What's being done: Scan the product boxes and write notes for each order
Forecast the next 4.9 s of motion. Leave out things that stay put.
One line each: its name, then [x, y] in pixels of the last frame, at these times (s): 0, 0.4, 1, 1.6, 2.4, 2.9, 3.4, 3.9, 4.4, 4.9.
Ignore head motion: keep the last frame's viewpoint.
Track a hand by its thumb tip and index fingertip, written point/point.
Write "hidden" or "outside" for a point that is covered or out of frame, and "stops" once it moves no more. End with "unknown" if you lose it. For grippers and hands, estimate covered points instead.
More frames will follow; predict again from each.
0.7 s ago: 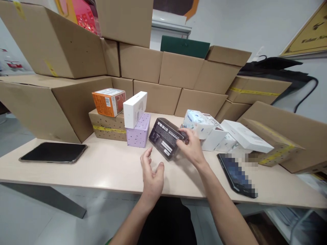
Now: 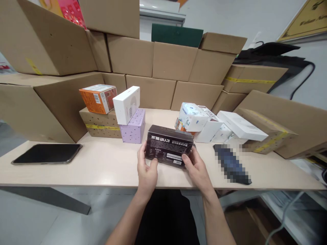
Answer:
black and grey pen: hidden hidden hidden hidden [197, 155] [238, 141] [203, 122] [197, 125] [204, 125] [199, 152]
left hand: [155, 157]/[146, 141] [154, 156]/[147, 143] [150, 157]/[141, 144] [152, 162]/[142, 145] [158, 159]/[146, 143] [162, 158]/[166, 144] [163, 158]/[169, 144] stops
right hand: [184, 155]/[185, 142] [190, 149]/[183, 144] [182, 166]/[189, 143] [188, 154]/[186, 141] [197, 156]/[201, 160] [225, 141]/[222, 142] [188, 129]/[189, 131] [180, 132]/[180, 135] [186, 130]/[186, 135] [195, 151]/[196, 151]

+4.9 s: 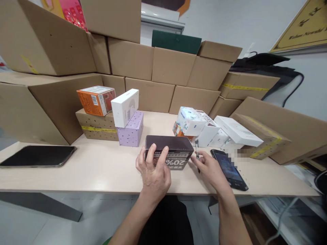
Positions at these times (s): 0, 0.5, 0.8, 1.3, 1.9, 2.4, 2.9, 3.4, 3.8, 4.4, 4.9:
dark brown product box: [169, 151] [170, 152] [169, 152] [169, 153] [155, 147] [155, 147] [154, 147] [154, 147] [168, 154] stops
black and grey pen: [197, 157] [192, 164] stops
black handheld scanner: [230, 169] [230, 169] [226, 168] [225, 170] [179, 170] [178, 170] [177, 169] [177, 169] [208, 169] [221, 163] [226, 166]
left hand: [161, 164]/[167, 149] [162, 165]/[166, 150] [162, 166]/[166, 152] [163, 166]/[165, 153] [161, 172]/[163, 158] [162, 173]/[161, 159] [158, 173]/[159, 159] [159, 174]/[159, 160] [154, 167]/[144, 152] [156, 161]/[144, 145] [155, 161]/[143, 145]
right hand: [193, 155]/[194, 155] [205, 157]/[211, 156] [215, 170]/[238, 165] [218, 176]/[238, 169] [171, 179]/[193, 167] [170, 183]/[192, 171] [169, 184]/[191, 170] [168, 185]/[192, 171] [194, 178]/[225, 170] [216, 167]/[231, 163] [183, 157]/[184, 137]

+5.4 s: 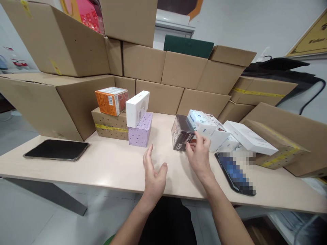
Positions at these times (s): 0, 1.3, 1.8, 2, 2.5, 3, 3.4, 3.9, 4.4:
black and grey pen: [202, 155] [202, 155] [202, 155] [202, 155] [202, 155] [207, 155] [211, 154] [214, 159] [200, 162]
white power bank box: [138, 108] [169, 155] [173, 159] [173, 158] [172, 158] [175, 159] [173, 158] [175, 168] [172, 167]
left hand: [163, 163]/[152, 147] [146, 159]/[140, 146] [147, 157]/[148, 151] [146, 162]/[150, 153] [149, 167]/[152, 154] [152, 167]/[151, 153] [151, 160]/[147, 148] [153, 158]/[150, 149] [153, 158]/[150, 149]
right hand: [188, 142]/[193, 131] [193, 163]/[191, 162] [197, 166]/[194, 173] [199, 166]/[194, 171] [209, 160]/[206, 165] [205, 155]/[206, 161] [212, 157]/[209, 153] [205, 155]/[201, 156] [183, 158]/[181, 158]

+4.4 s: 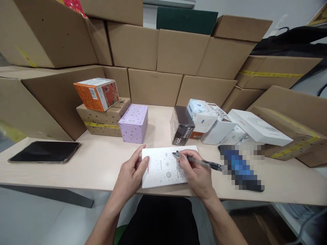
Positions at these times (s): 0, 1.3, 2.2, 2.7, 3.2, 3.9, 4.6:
black and grey pen: [199, 162] [204, 153] [204, 157] [204, 160] stops
black handheld scanner: [241, 167] [241, 167] [212, 174] [182, 170] stops
white power bank box: [168, 167] [175, 167] [172, 166] [163, 168] [163, 167] stops
left hand: [147, 157]/[144, 146] [146, 158]/[146, 149] [162, 181]/[163, 166] [166, 185]/[167, 161] [170, 189]/[169, 160] [169, 184]/[168, 159] [172, 179]/[168, 156]
right hand: [180, 156]/[178, 155] [209, 154]/[216, 152] [203, 183]/[229, 169] [174, 181]/[195, 166] [172, 181]/[194, 166] [171, 183]/[193, 166] [171, 182]/[191, 166]

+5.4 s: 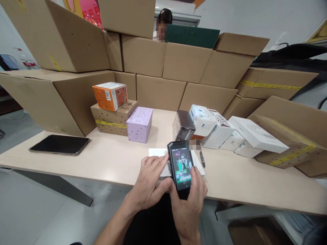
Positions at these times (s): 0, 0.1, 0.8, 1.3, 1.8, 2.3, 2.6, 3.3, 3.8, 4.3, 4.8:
black handheld scanner: [181, 168] [182, 168] [182, 168] [181, 168] [185, 168] [234, 174] [233, 172] [238, 177] stops
white power bank box: [165, 162] [165, 162] [165, 162] [165, 162] [168, 163] [177, 163] [177, 163] [150, 143] [173, 131] [173, 127] [173, 127]
purple patterned tea box: [139, 125] [139, 125] [139, 125] [139, 125] [139, 125] [139, 125] [139, 125] [139, 125] [139, 125] [142, 127] [136, 157]
left hand: [171, 181]/[171, 155] [171, 181]/[172, 156] [170, 181]/[173, 158] [171, 181]/[172, 158] [171, 182]/[171, 158] [167, 177]/[168, 154] [164, 179]/[168, 155] [143, 146]/[139, 158] [176, 127]/[169, 122] [148, 132]/[137, 123] [125, 173]/[122, 151]
right hand: [171, 181]/[192, 168] [171, 180]/[192, 167] [172, 180]/[194, 167] [170, 179]/[192, 167] [176, 179]/[200, 168] [227, 178]/[249, 174] [226, 174]/[244, 170] [214, 178]/[217, 171] [209, 177]/[211, 171] [206, 176]/[207, 170] [171, 156]/[166, 147]

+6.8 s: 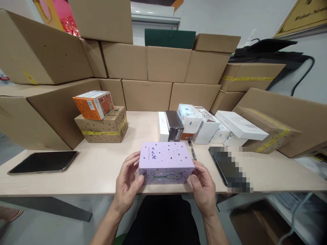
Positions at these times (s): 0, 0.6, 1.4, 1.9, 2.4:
black and grey pen: [193, 150] [193, 150] [193, 150] [190, 146] [219, 140]
left hand: [141, 174]/[140, 158] [150, 175]/[140, 148] [151, 178]/[138, 148] [154, 178]/[138, 148] [155, 179]/[139, 148]
right hand: [192, 174]/[191, 164] [194, 170]/[188, 163] [198, 153]/[198, 155] [191, 152]/[195, 158] [208, 140]/[203, 140]

